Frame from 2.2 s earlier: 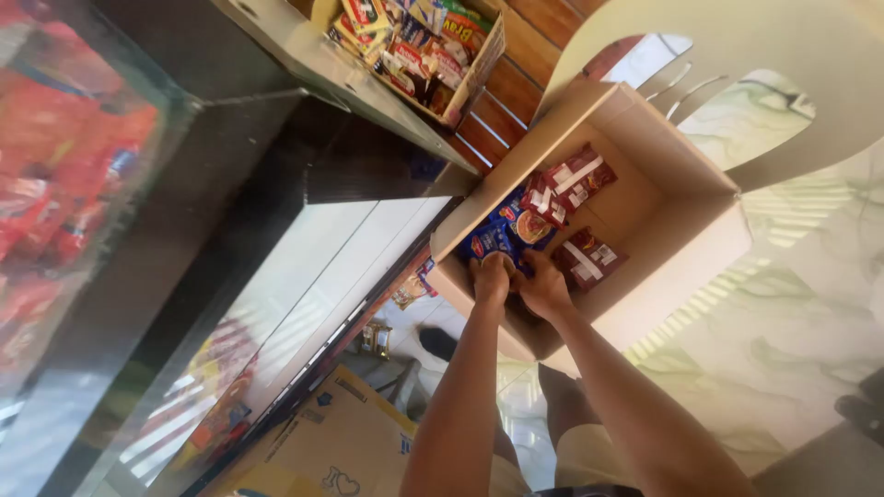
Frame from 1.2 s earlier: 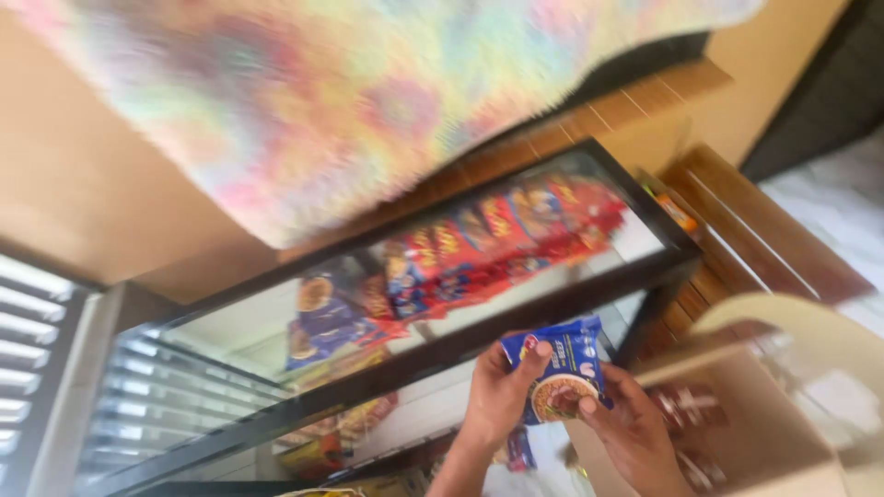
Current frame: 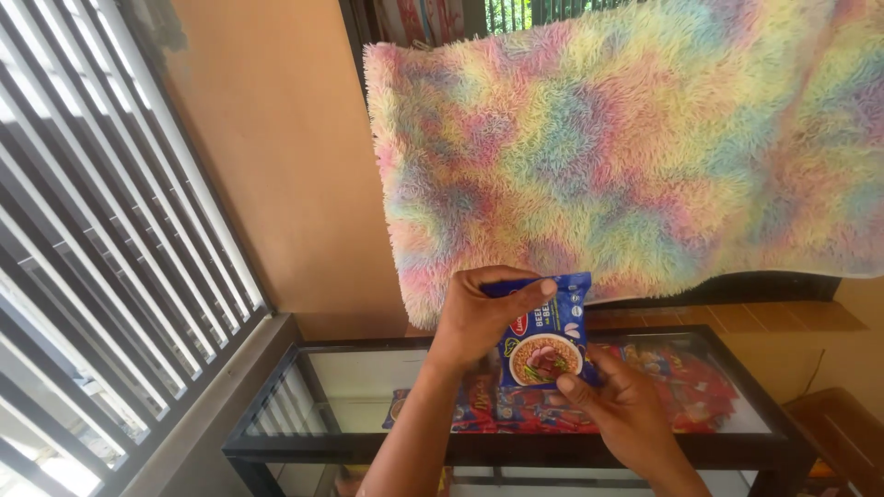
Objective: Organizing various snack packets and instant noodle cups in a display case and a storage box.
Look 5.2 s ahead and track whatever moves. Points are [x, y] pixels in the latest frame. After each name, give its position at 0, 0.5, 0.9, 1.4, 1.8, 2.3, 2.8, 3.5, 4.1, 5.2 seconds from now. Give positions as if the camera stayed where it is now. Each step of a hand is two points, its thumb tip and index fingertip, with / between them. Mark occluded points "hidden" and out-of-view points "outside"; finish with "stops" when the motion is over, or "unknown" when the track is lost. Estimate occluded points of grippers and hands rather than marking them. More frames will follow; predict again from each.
blue instant noodle packet: [543, 333] [604, 335] [643, 342] [653, 379] [644, 376] [552, 482] outside [408, 411] [416, 405] [413, 403]
left hand: [548, 284]/[546, 284] [620, 374]/[593, 306] [641, 409]/[625, 370] [636, 422]/[632, 398] [640, 441]/[627, 415] outside/[532, 479] outside [389, 410]/[381, 401] [398, 404]/[390, 394] [404, 404]/[398, 388]
right hand: [571, 374]/[564, 342] [655, 307]/[639, 298] [718, 309]/[709, 303] [774, 340]/[703, 319] [704, 318]/[677, 323] [574, 433]/[554, 438] outside [400, 435]/[401, 414] [413, 437]/[404, 410] [411, 442]/[409, 407]

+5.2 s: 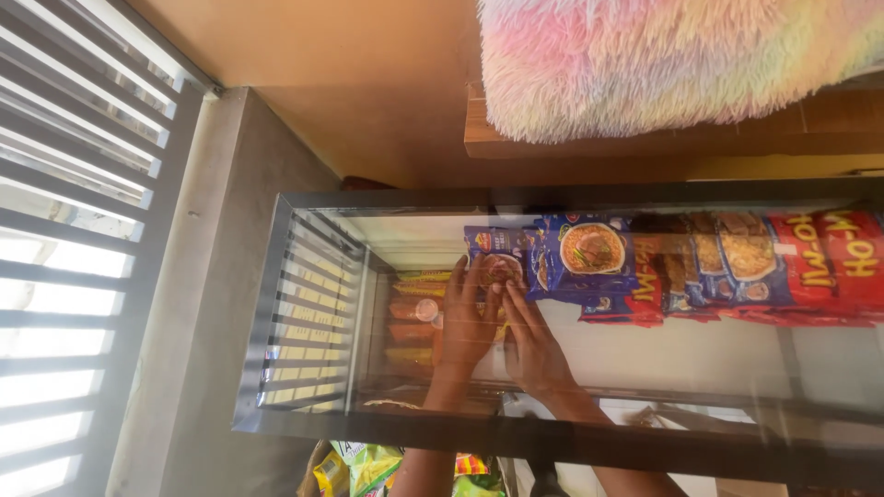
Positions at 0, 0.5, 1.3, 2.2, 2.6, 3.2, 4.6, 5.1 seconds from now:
left hand: [497, 286]/[481, 255] [576, 390]/[570, 374] outside outside outside unknown
right hand: [512, 338]/[504, 288] [619, 439]/[605, 414] outside outside outside unknown

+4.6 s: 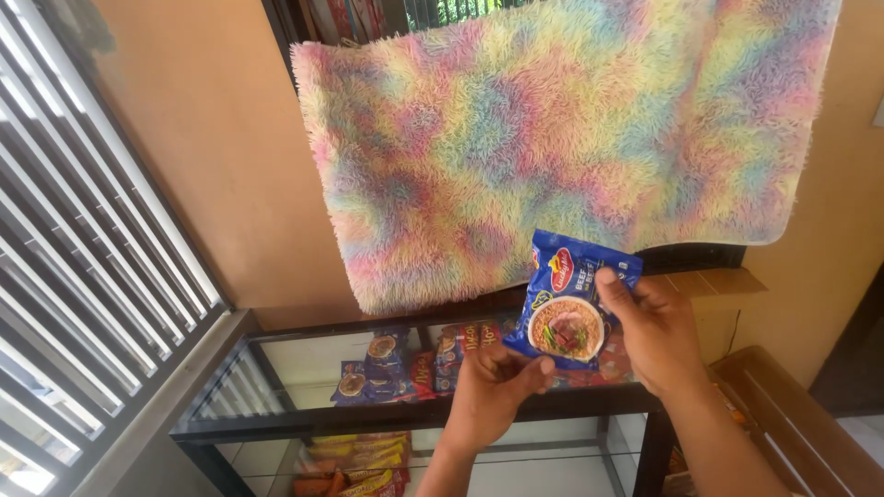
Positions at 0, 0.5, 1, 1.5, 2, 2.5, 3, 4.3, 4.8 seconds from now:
blue instant noodle packet: [573, 302] [577, 322] [561, 386] outside [355, 490] [350, 403] [363, 388] [358, 380] [355, 379]
left hand: [549, 363]/[547, 371] [587, 386]/[591, 396] [549, 399]/[537, 353] [403, 490]/[414, 485] [329, 473]/[328, 466] [324, 390]/[322, 383] [338, 377]/[336, 372] [344, 375]/[336, 363] [415, 456]/[414, 443]
right hand: [615, 279]/[601, 292] [628, 285]/[610, 297] [574, 330]/[574, 324] outside/[436, 469] [349, 475]/[359, 470] [350, 414]/[365, 402] [344, 415]/[345, 396] [350, 398]/[352, 378] [440, 476]/[436, 459]

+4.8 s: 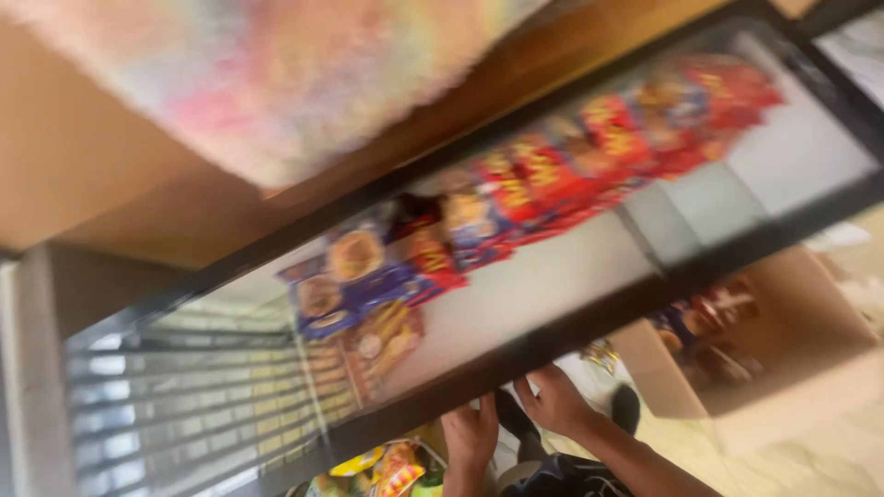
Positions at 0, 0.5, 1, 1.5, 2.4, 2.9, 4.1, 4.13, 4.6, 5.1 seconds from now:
blue instant noodle packet: hidden [687, 326] [650, 332] [708, 328] outside outside outside outside [654, 453] [423, 459]
left hand: [483, 381]/[472, 365] [692, 358]/[690, 353] [643, 335]/[660, 342] [720, 338]/[691, 329] unknown
right hand: [518, 377]/[504, 362] [732, 375]/[725, 364] [672, 350]/[685, 336] [729, 348]/[727, 345] outside outside outside outside [708, 448]/[669, 380] [462, 475]/[452, 448]

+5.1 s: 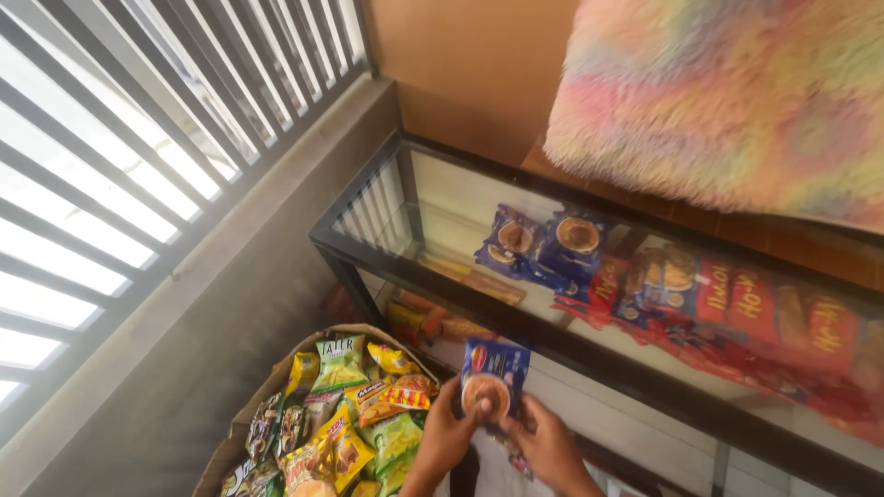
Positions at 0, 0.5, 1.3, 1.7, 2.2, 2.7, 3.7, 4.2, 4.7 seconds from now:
blue instant noodle packet: [492, 381] [503, 275] [525, 230] [522, 232] [518, 232] stops
left hand: [488, 402]/[474, 376] [491, 283]/[479, 253] [518, 233]/[513, 211] [517, 230]/[512, 205] [520, 236]/[516, 211] [587, 400]/[587, 368] outside outside outside
right hand: [502, 420]/[504, 402] [509, 305]/[522, 292] [513, 263]/[523, 240] [513, 270]/[521, 244] [519, 291]/[519, 264] [600, 454]/[598, 433] outside outside outside

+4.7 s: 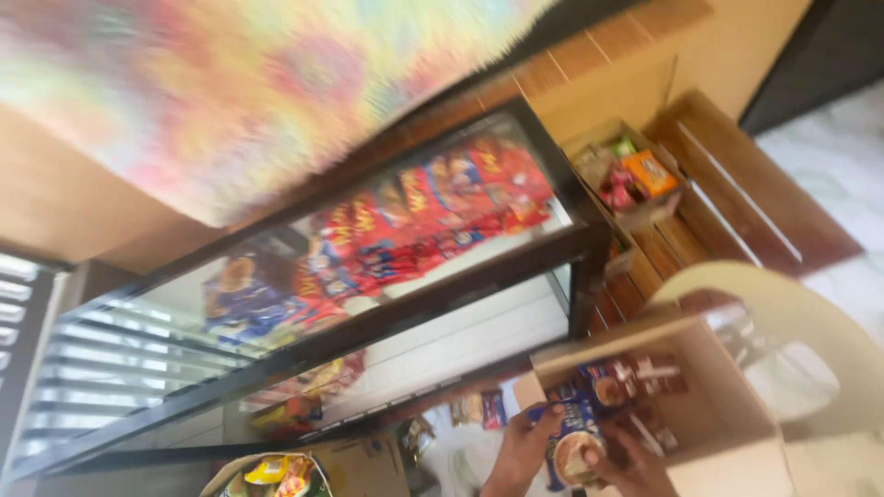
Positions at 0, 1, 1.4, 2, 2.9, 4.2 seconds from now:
blue instant noodle packet: [569, 442] outside outside outside outside [188, 309]
left hand: [557, 411]/[560, 423] outside unknown
right hand: [591, 453]/[593, 428] outside outside outside [319, 487]/[330, 428] [225, 331]/[241, 317]

